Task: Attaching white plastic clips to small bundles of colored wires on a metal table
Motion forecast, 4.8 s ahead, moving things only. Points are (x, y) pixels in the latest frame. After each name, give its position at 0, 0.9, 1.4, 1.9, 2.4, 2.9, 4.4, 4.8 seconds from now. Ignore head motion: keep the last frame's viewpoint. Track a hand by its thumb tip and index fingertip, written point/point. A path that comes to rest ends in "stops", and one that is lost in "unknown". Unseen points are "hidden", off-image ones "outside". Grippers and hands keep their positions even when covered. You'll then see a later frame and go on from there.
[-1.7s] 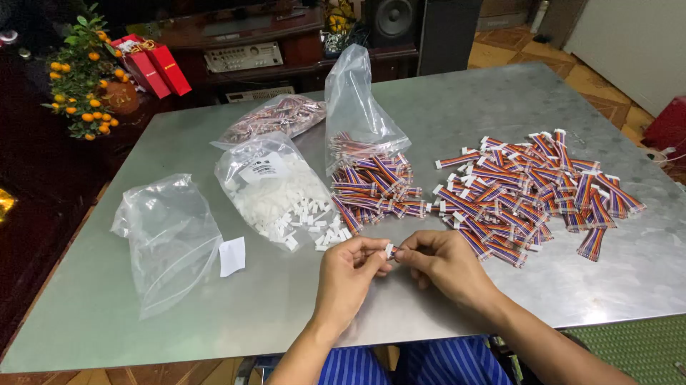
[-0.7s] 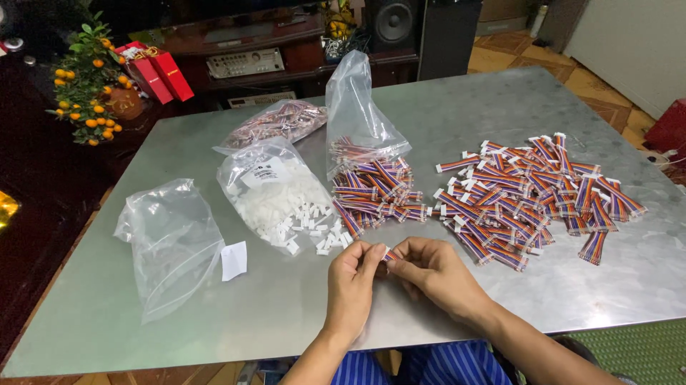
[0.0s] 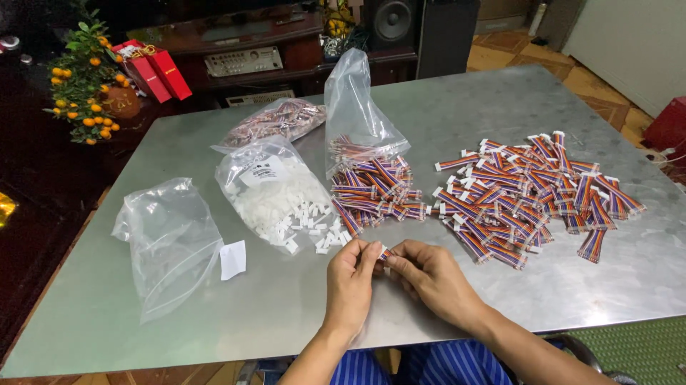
colored wire bundle: (389, 258) (423, 224) (442, 206) stops
white plastic clip: (383, 251) (408, 218) (422, 199) stops
colored wire bundle: hidden hidden hidden (391, 236) (399, 235) (409, 259) (409, 231) (401, 237)
left hand: (378, 243)/(379, 264) (374, 240)/(378, 240) (392, 246)/(399, 235) (400, 265)/(402, 263) (400, 263)/(404, 267) (411, 277)/(411, 286) (354, 257)/(344, 249) (329, 256)/(327, 259)
right hand: (389, 257)/(394, 276) (390, 187)/(404, 186) (395, 259)/(384, 241) (397, 249)/(394, 236) (396, 259)/(394, 261) (404, 245)/(415, 256) (412, 237)/(412, 247) (404, 241)/(407, 252)

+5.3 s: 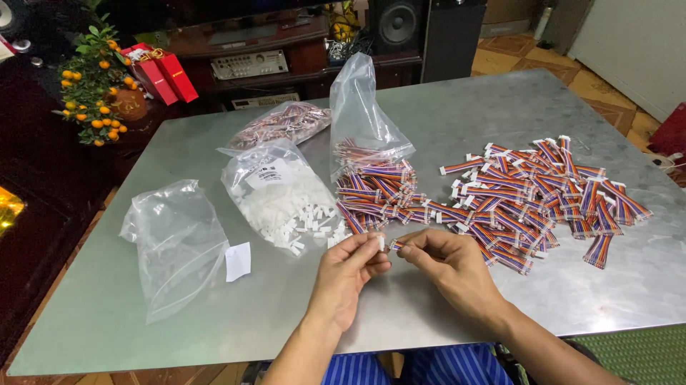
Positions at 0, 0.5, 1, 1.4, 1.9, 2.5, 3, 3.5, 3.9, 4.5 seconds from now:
colored wire bundle: (398, 247) (395, 251) (400, 254) (404, 258) (399, 258) (402, 257) (397, 261) (397, 259) (398, 259) (408, 274)
white plastic clip: (381, 243) (386, 246) (393, 251) (396, 255) (391, 257) (390, 255) (390, 255) (388, 254) (392, 252) (386, 250)
left hand: (377, 242)/(384, 237) (381, 245)/(387, 236) (388, 248)/(394, 241) (389, 259)/(397, 246) (387, 258)/(395, 249) (389, 255)/(394, 246) (387, 249)/(389, 264) (385, 246)/(387, 266) (387, 250)/(386, 269) (381, 244)/(387, 249)
right hand: (404, 249)/(401, 259) (402, 253)/(399, 262) (406, 254)/(408, 269) (408, 261)/(410, 272) (399, 259)/(404, 270) (398, 262)/(403, 272) (396, 255)/(395, 267) (391, 261)/(398, 268) stops

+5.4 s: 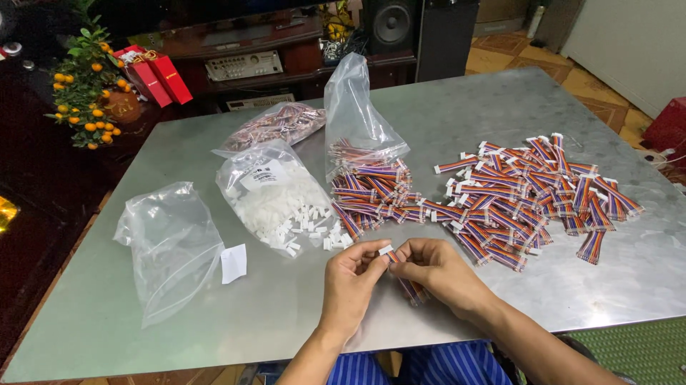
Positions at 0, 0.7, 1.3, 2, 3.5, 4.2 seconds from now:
colored wire bundle: (405, 276) (407, 279) (387, 258) hidden (470, 203) (470, 203)
white plastic clip: (386, 249) (389, 249) (381, 248) hidden (446, 200) (446, 200)
colored wire bundle: hidden hidden hidden hidden (388, 231) (373, 226)
left hand: (387, 257)/(390, 241) (389, 257)/(394, 241) (377, 248)/(382, 246) (366, 243)/(368, 235) (385, 255)/(382, 237) (375, 248)/(359, 223)
right hand: (389, 265)/(399, 271) (394, 263)/(400, 269) (386, 260)/(393, 277) (381, 198)/(397, 194) (393, 250)/(386, 252) (400, 235)/(402, 213)

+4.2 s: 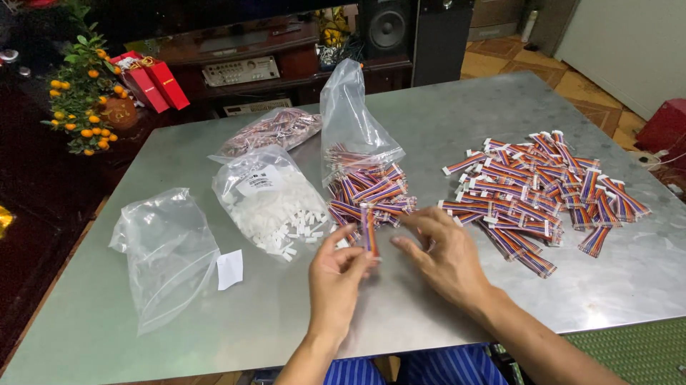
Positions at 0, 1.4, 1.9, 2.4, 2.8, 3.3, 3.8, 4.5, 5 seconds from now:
colored wire bundle: (369, 231) (382, 260) (400, 238) (394, 246) (393, 247) (385, 252) (387, 253) (391, 257) (396, 256)
white plastic clip: hidden hidden (334, 251) (344, 251) (366, 247) (376, 248) (379, 250) (385, 254) (389, 254)
left hand: (371, 253)/(355, 228) (376, 257)/(374, 258) (337, 256)/(334, 250) (347, 258)/(341, 253) (362, 246)/(367, 246) (371, 247)/(374, 240) (374, 248)/(378, 243) (377, 249)/(382, 244) (382, 258)/(387, 246)
right hand: (395, 240)/(398, 218) (380, 265)/(379, 276) (403, 243)/(405, 252) (396, 249)/(396, 254) (395, 248)/(395, 259) (391, 254)/(384, 262) (393, 255)/(388, 262) (392, 256)/(397, 270) (397, 258)/(401, 267)

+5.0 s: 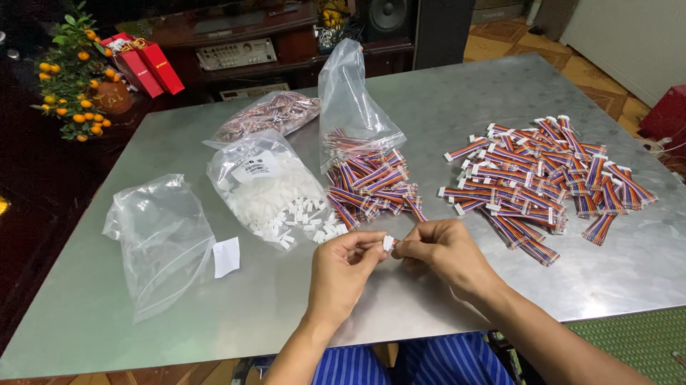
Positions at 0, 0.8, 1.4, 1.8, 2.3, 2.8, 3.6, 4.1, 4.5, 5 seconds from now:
colored wire bundle: (396, 245) (391, 246) (391, 246) (389, 247) (389, 247) (388, 255) (385, 249) (380, 252) (379, 252) (414, 223)
white plastic clip: (388, 243) (384, 245) (382, 245) (382, 245) (380, 243) (381, 248) (381, 244) (378, 246) (404, 219) (436, 185)
left hand: (381, 247)/(386, 235) (379, 245)/(385, 236) (379, 246)/(382, 237) (378, 247)/(385, 239) (378, 238)/(388, 244) (379, 241)/(381, 262) (376, 240)/(379, 259) (375, 238)/(373, 260) (372, 239)/(373, 260) (377, 242)/(380, 237)
right hand: (396, 248)/(401, 256) (391, 245)/(396, 255) (390, 247)/(396, 257) (390, 250)/(391, 258) (384, 251)/(391, 259) (385, 247)/(387, 259) (381, 251)/(387, 264) (383, 248)/(390, 265) (379, 250)/(389, 269) (423, 221)/(438, 219)

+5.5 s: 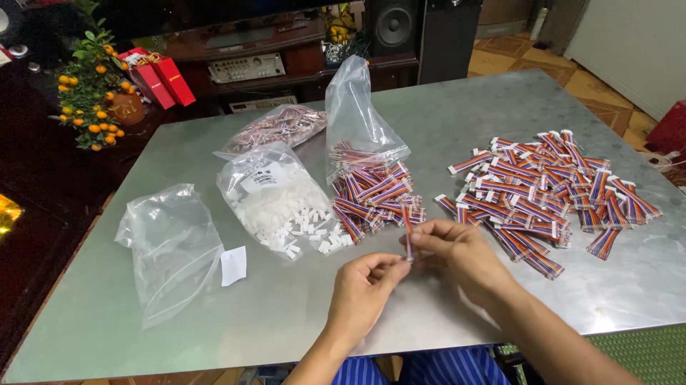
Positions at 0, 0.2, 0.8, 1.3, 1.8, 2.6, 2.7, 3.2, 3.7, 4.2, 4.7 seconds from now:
colored wire bundle: (408, 233) (392, 231) (404, 254) (400, 280) (405, 287) (406, 233) (402, 236) (391, 246) (392, 247) (387, 251) (390, 253)
white plastic clip: hidden hidden hidden hidden hidden (326, 246) (326, 246) (376, 248) (377, 246) (380, 248) (383, 251)
left hand: (408, 266)/(409, 265) (395, 262)/(396, 275) (407, 278)/(404, 290) (396, 257)/(394, 256) (397, 259)/(391, 260) (341, 256)/(327, 242) (339, 253)/(330, 247) (373, 256)/(376, 248) (372, 244)/(378, 240) (375, 247)/(381, 239) (377, 248)/(382, 241)
right hand: (413, 238)/(413, 241) (392, 253)/(387, 251) (397, 251)/(405, 261) (385, 260)/(396, 282) (383, 264)/(404, 282) (407, 235)/(407, 242) (403, 237)/(404, 244) (395, 247)/(393, 256) (398, 247)/(395, 256) (393, 253)/(389, 262) (395, 254)/(394, 265)

